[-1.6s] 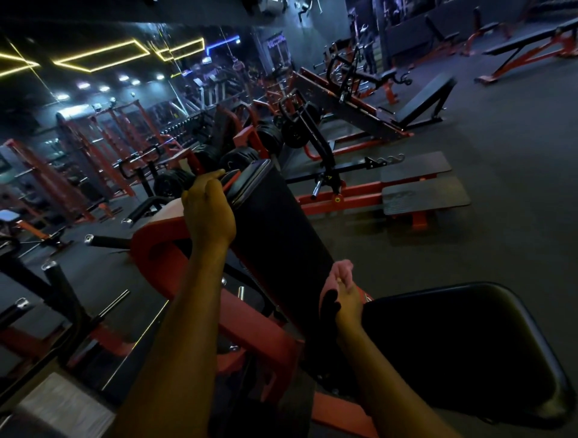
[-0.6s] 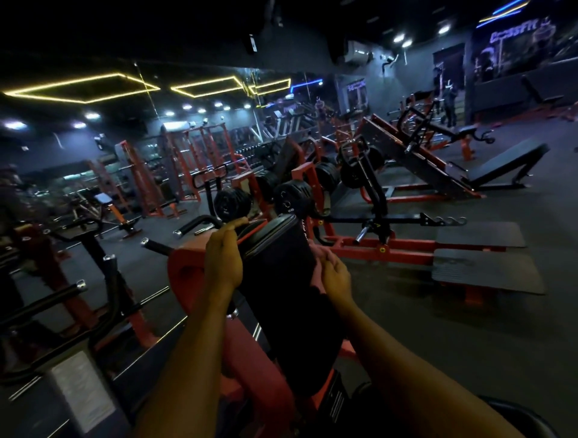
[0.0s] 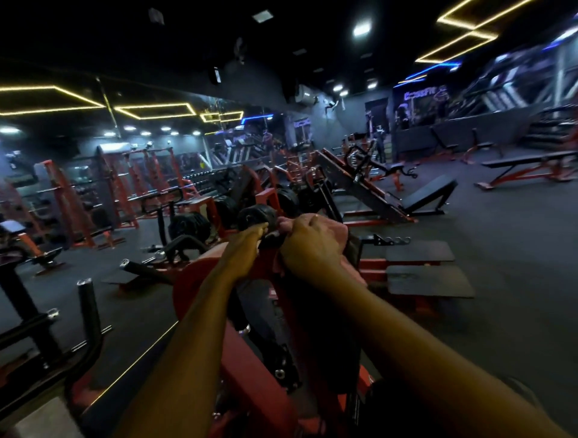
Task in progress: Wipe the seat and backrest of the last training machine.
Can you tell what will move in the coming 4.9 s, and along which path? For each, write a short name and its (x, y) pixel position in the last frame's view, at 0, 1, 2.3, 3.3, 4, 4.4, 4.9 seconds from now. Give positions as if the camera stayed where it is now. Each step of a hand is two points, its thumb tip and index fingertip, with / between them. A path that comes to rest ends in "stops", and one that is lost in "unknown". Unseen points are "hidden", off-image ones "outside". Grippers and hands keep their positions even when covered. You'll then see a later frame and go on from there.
pink cleaning cloth with black edging: (332, 237) (315, 300) (348, 365) (359, 312) (340, 276) (355, 362) (390, 375)
left hand: (261, 229)/(269, 228) (262, 233)/(273, 227) (291, 234)/(297, 227) (283, 239)/(298, 232) (282, 240)/(296, 232) (281, 240)/(295, 236) (287, 300)/(273, 284)
right hand: (291, 237)/(299, 225) (303, 304)/(331, 275) (334, 380)/(351, 346) (355, 313)/(353, 310) (338, 273)/(336, 265) (362, 363)/(357, 348) (395, 356)/(382, 351)

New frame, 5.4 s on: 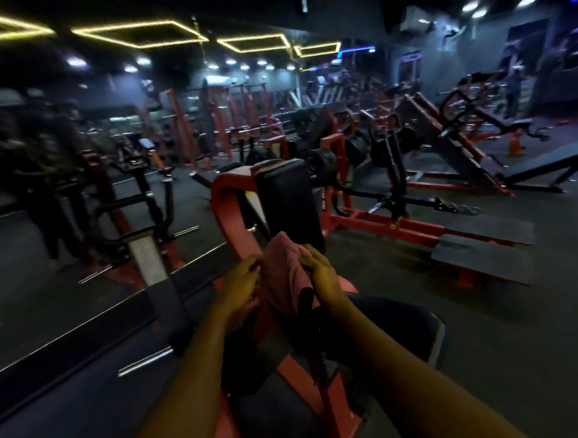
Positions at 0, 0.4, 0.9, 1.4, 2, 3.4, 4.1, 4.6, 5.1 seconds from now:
pink cleaning cloth with black edging: (285, 275) (251, 380) outside hidden hidden hidden hidden hidden hidden
left hand: (257, 276)/(270, 265) (204, 351)/(201, 349) outside unknown
right hand: (297, 264)/(291, 258) (253, 319)/(248, 324) outside unknown

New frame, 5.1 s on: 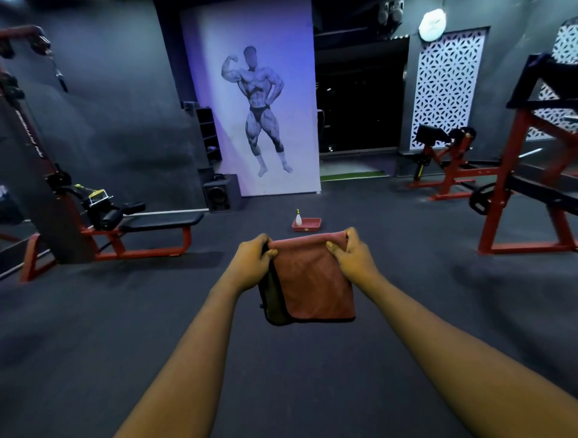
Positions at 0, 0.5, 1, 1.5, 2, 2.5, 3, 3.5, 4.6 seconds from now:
pink cleaning cloth with black edging: (308, 279) (291, 215) (293, 186) (291, 168) (293, 160) (301, 155) (305, 155) (310, 168) (312, 221)
left hand: (273, 250)/(269, 253) (270, 198)/(267, 200) (279, 174)/(278, 175) (280, 160)/(279, 161) (285, 152)/(284, 153) (293, 148)/(293, 149) (299, 150)/(299, 151) (303, 165)/(303, 166) (306, 219)/(306, 220)
right hand: (328, 241)/(339, 242) (302, 193)/(309, 194) (303, 173)/(307, 173) (299, 158)/(302, 158) (300, 152)/(303, 153) (306, 148)/(309, 148) (311, 150)/(313, 151) (314, 165)/(316, 166) (316, 219)/(318, 220)

